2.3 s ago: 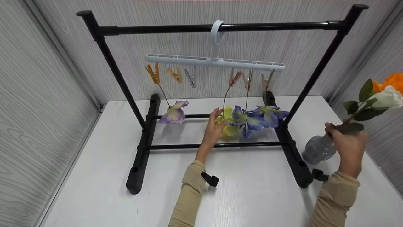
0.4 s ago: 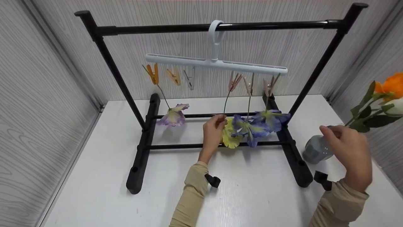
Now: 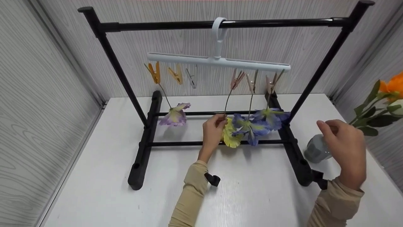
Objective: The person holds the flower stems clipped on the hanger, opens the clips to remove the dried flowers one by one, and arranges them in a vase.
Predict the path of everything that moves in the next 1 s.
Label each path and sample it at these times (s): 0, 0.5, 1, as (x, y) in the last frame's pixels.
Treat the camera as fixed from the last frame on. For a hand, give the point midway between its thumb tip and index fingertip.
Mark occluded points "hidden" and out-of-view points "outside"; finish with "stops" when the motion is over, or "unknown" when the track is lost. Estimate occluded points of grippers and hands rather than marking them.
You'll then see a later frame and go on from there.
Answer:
right hand: (319, 121) (305, 106) (252, 91)

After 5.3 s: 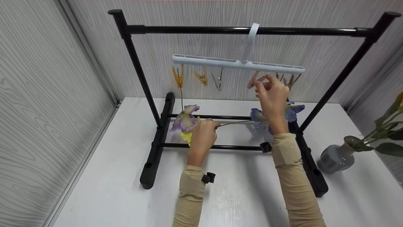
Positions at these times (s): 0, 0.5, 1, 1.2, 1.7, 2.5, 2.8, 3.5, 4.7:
yellow flower with thin stem: (188, 132) (192, 122) (195, 115) (196, 113) (203, 104) (215, 99) (218, 99) (217, 97) (221, 95)
pink clothespin: (254, 81) (262, 80) stops
left hand: (214, 125) (213, 120) (212, 120) (211, 120) (214, 114) (219, 113) (221, 113) (223, 113) (213, 110)
right hand: (256, 76) (237, 113) (232, 131) (231, 134) (227, 137) (226, 138) (225, 140) (226, 137) (248, 131)

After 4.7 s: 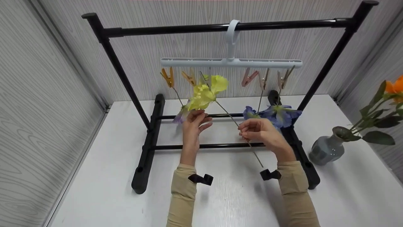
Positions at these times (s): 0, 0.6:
yellow flower with thin stem: (208, 94) (255, 70)
right hand: (238, 129) (264, 118)

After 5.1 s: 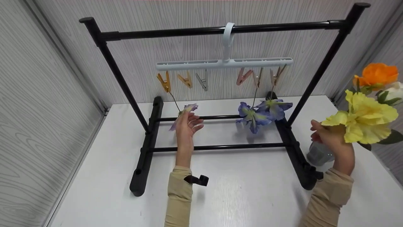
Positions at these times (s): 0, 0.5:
right hand: (307, 123) (274, 116)

